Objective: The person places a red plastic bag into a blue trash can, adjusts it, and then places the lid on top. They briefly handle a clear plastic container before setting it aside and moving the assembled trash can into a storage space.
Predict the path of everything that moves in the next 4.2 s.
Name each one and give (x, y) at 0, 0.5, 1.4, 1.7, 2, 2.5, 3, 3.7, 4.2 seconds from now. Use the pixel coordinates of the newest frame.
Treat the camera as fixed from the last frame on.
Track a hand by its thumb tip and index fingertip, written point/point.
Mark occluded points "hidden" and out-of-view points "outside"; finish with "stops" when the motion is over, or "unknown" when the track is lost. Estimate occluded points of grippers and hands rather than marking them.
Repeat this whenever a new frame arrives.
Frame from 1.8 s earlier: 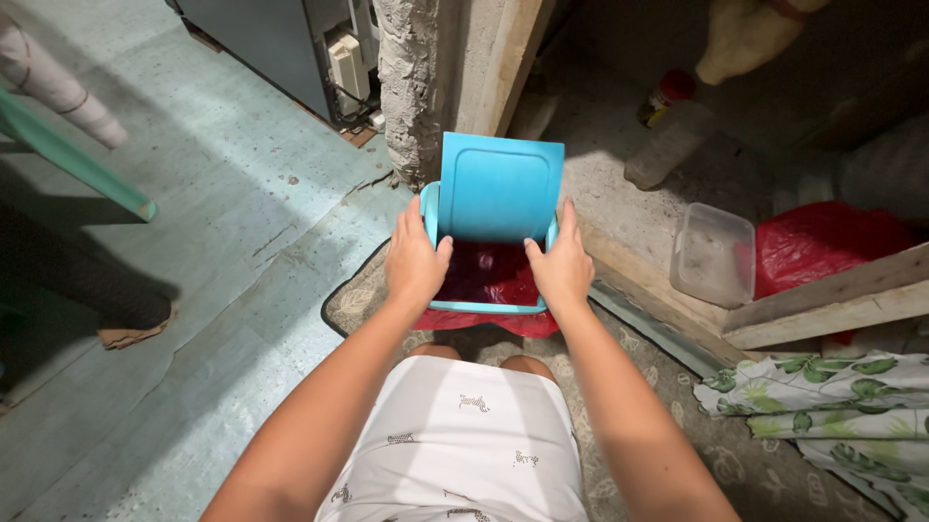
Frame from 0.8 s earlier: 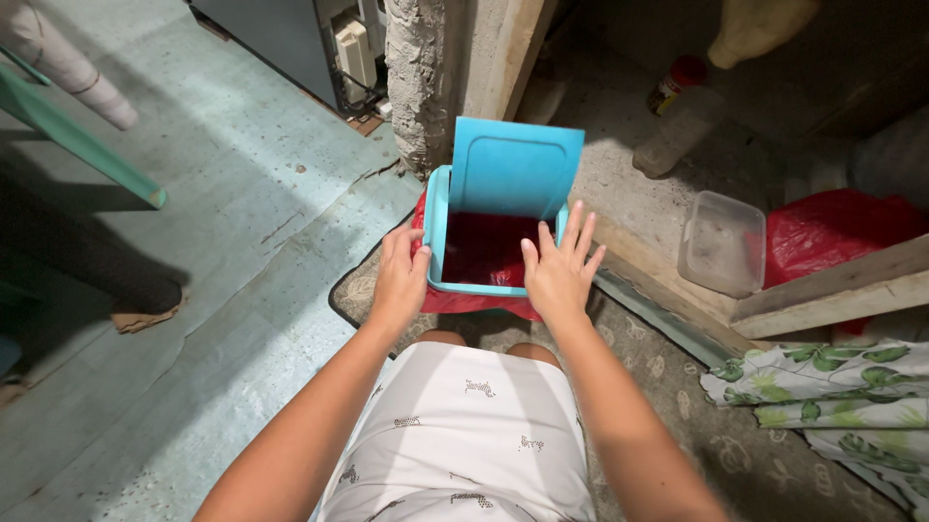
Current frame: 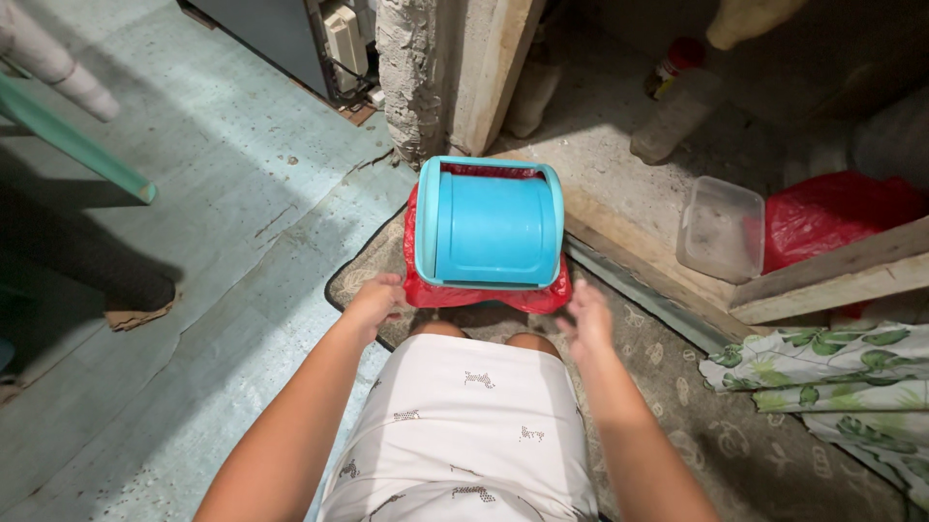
red plastic bag liner: (485, 297) (485, 285) (481, 282) (477, 268) (472, 244) (457, 244) (458, 221) (490, 196) (511, 177)
left hand: (403, 296)/(402, 278) (404, 289)/(400, 283) (400, 255)/(415, 257) (378, 229)/(399, 242) (395, 189)/(420, 201) (405, 196)/(426, 207) (408, 160)/(426, 181) (417, 141)/(435, 158) (432, 135)/(439, 158)
right hand: (580, 283)/(581, 284) (569, 281)/(561, 274) (551, 266)/(538, 263) (557, 244)/(538, 241) (546, 212)/(527, 221) (529, 221)/(515, 227) (539, 192)/(526, 199) (557, 157)/(532, 170) (537, 153)/(526, 164)

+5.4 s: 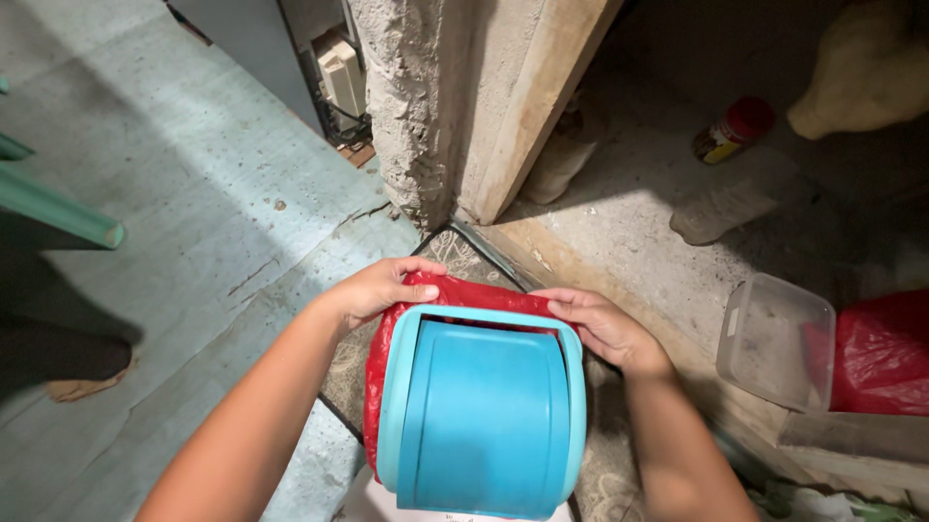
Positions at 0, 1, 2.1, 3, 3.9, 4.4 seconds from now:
red plastic bag liner: (472, 294) (484, 304) (496, 296) (472, 460) (466, 453) (472, 448)
left hand: (436, 293)/(446, 275) (432, 293)/(436, 298) (482, 292)/(468, 301) (418, 247)/(430, 267) (374, 300)/(388, 320) (389, 296)/(409, 309)
right hand: (547, 305)/(528, 298) (552, 309)/(543, 310) (515, 290)/(516, 300) (574, 291)/(557, 287) (590, 349)/(575, 342) (565, 340)/(548, 339)

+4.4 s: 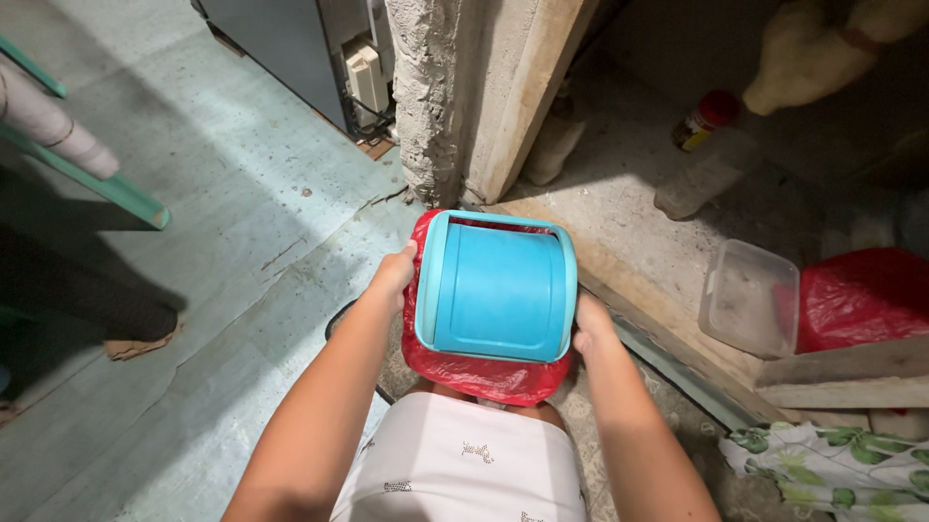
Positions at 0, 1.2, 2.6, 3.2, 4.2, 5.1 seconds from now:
left hand: (413, 240)/(430, 256) (430, 216)/(438, 239) (389, 238)/(405, 258) (403, 284)/(427, 296) (405, 280)/(423, 285) (375, 312)/(394, 321)
right hand: (565, 282)/(550, 284) (576, 251)/(557, 256) (591, 262)/(576, 267) (575, 333)/(564, 324) (589, 305)/(570, 318) (599, 339)/(577, 335)

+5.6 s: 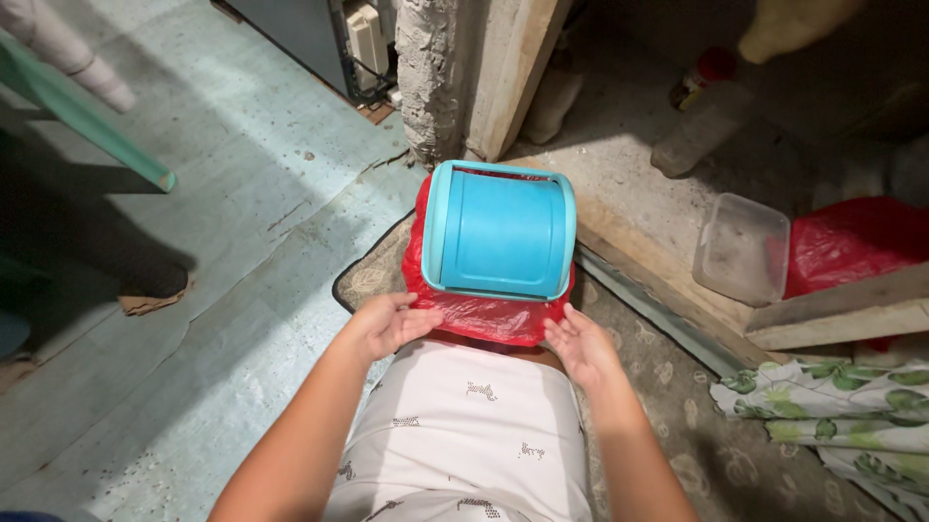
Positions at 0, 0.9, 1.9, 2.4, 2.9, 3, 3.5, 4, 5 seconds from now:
red plastic bag liner: (488, 318) (485, 308) (484, 304) (486, 304) (476, 307) (476, 307) (484, 296) (571, 164) (571, 164)
left hand: (410, 295)/(425, 303) (415, 288)/(422, 277) (407, 286)/(420, 282) (399, 235)/(423, 236) (380, 214)/(391, 221) (376, 188)/(389, 182) (399, 164)/(434, 158) (398, 139)/(408, 139) (689, 186)/(706, 163)
right hand: (568, 306)/(564, 312) (569, 303)/(561, 291) (557, 305)/(553, 290) (569, 262)/(555, 260) (592, 249)/(582, 242) (608, 221)/(593, 213) (591, 192)/(567, 183) (608, 197)/(586, 189) (679, 227)/(706, 211)

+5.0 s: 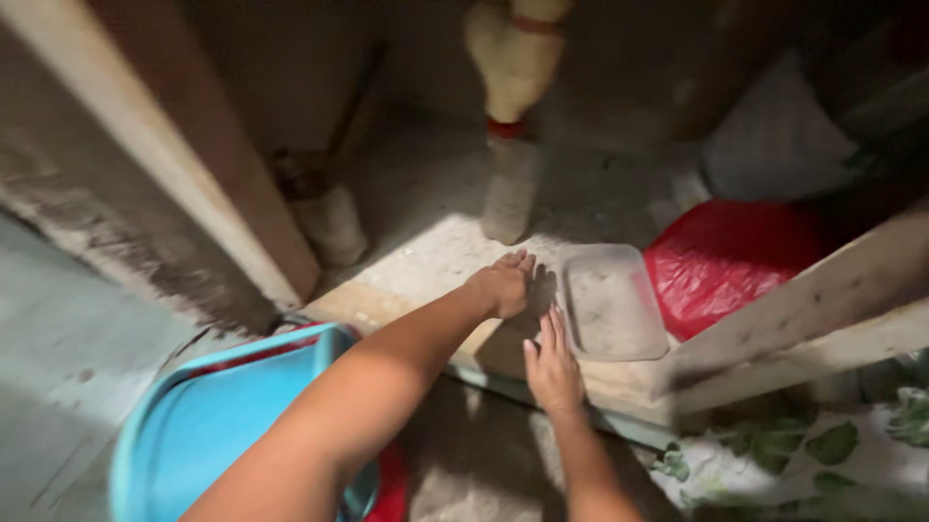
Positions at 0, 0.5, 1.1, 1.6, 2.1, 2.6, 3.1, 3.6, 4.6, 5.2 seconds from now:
blue swing-top trash can lid: (225, 432) (225, 432) (225, 432) (225, 432) (225, 432) (225, 432) (225, 432) (225, 432) (277, 418) outside
clear plastic container: (610, 302) (610, 302) (610, 302) (610, 302) (610, 302) (610, 302) (610, 302) (515, 305) (419, 333) (361, 422)
small pink scrap: hidden hidden (584, 299) (584, 299) hidden hidden hidden hidden (384, 419) (327, 521)
left hand: (519, 290)/(528, 254) (547, 254)/(544, 249) (550, 246)/(552, 238) (553, 241)/(554, 227) (522, 279)/(534, 261) (455, 337)/(477, 303) (325, 422)/(331, 376) outside (229, 512)/(252, 462) outside/(237, 485)
right hand: (528, 342)/(546, 313) (530, 337)/(558, 306) (535, 334)/(560, 304) (534, 333)/(562, 302) (531, 330)/(556, 300) (526, 353)/(540, 320) (605, 338)/(602, 344) (547, 368)/(550, 362) (442, 513)/(468, 516) outside

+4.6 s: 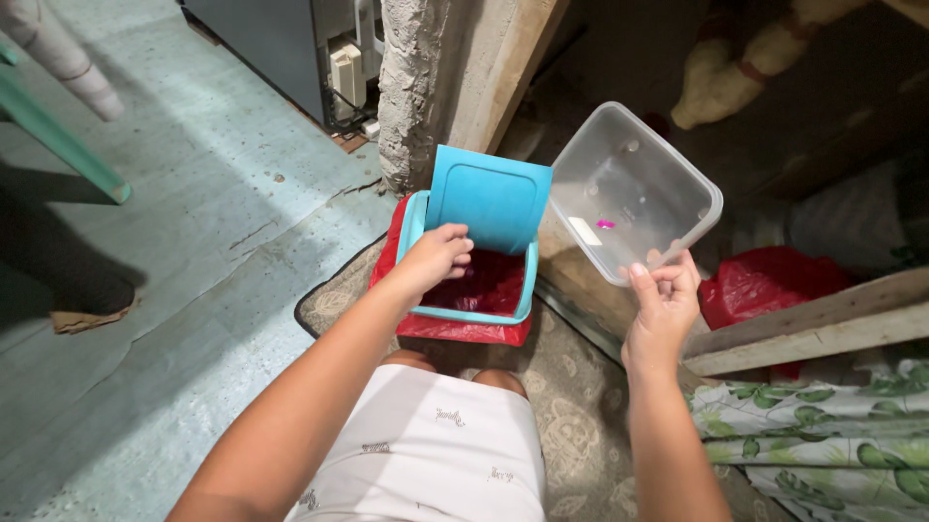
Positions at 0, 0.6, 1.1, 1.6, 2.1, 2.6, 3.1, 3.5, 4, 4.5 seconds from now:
blue swing-top trash can lid: (479, 220) (467, 275) (467, 275) (467, 275) (467, 275) (470, 252) (468, 236) (467, 240) (465, 249) (465, 249)
clear plastic container: (633, 194) (587, 224) (535, 197) (517, 188) (540, 204) (613, 236) (633, 260) (639, 278) (648, 316) (675, 288)
small pink scrap: (605, 223) (568, 251) (529, 220) (511, 213) hidden hidden hidden hidden hidden hidden
left hand: (471, 241)/(471, 231) (476, 252)/(470, 234) (486, 217)/(492, 212) (509, 220)/(493, 213) (502, 215)/(493, 216) (475, 288)/(467, 285) (461, 272)/(462, 273) (485, 276)/(484, 272) (547, 262)/(552, 252) (589, 245)/(591, 236)
right hand: (635, 272)/(649, 279) (599, 304)/(611, 314) (555, 272)/(572, 281) (534, 273)/(554, 285) (549, 283)/(567, 295) (613, 303)/(624, 315) (635, 325)/(644, 339) (644, 330)/(646, 340) (648, 333)/(633, 334) (656, 307)/(658, 311)

